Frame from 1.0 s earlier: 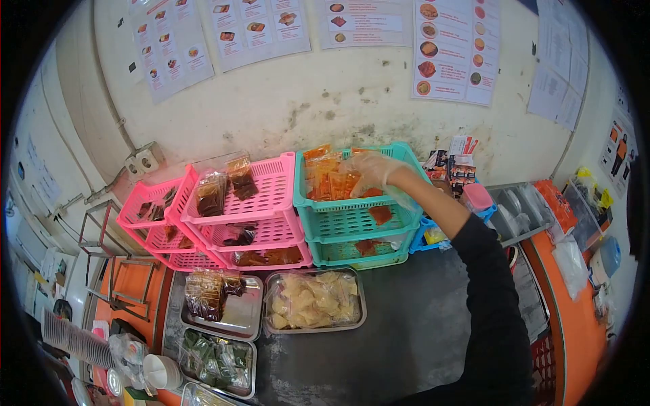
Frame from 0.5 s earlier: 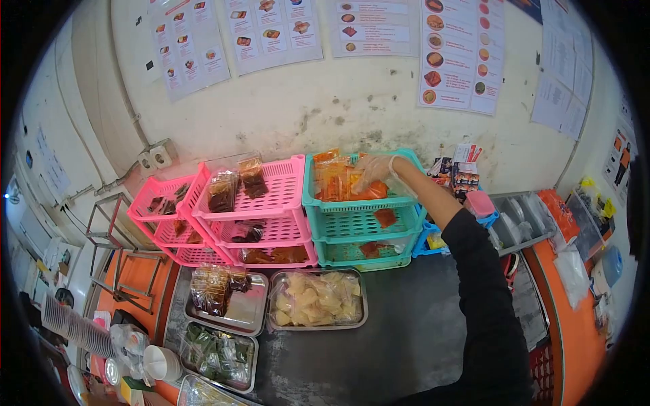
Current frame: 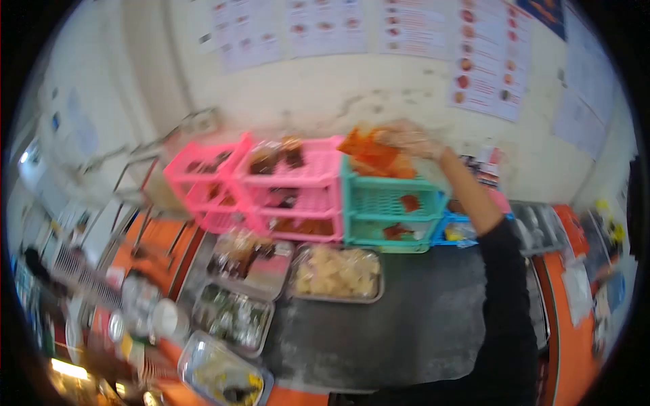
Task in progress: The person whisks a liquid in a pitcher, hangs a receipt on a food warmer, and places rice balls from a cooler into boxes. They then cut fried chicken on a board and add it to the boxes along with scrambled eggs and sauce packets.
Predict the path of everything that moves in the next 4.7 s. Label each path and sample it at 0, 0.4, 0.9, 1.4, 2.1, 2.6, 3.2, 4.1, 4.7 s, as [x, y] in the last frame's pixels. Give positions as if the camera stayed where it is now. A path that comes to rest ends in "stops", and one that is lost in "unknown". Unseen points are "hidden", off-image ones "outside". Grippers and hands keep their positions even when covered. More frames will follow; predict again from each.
orange sauce packet: [284, 344] outside outside outside outside outside outside outside [470, 318]
white meal box with rice, chicken and egg: hidden outside outside outside outside outside outside outside [474, 326]
white meal box with rice, chicken and sauce: hidden outside outside outside outside outside outside [438, 351] [461, 312]
white paper receipt: hidden outside outside outside outside outside outside outside [480, 348]

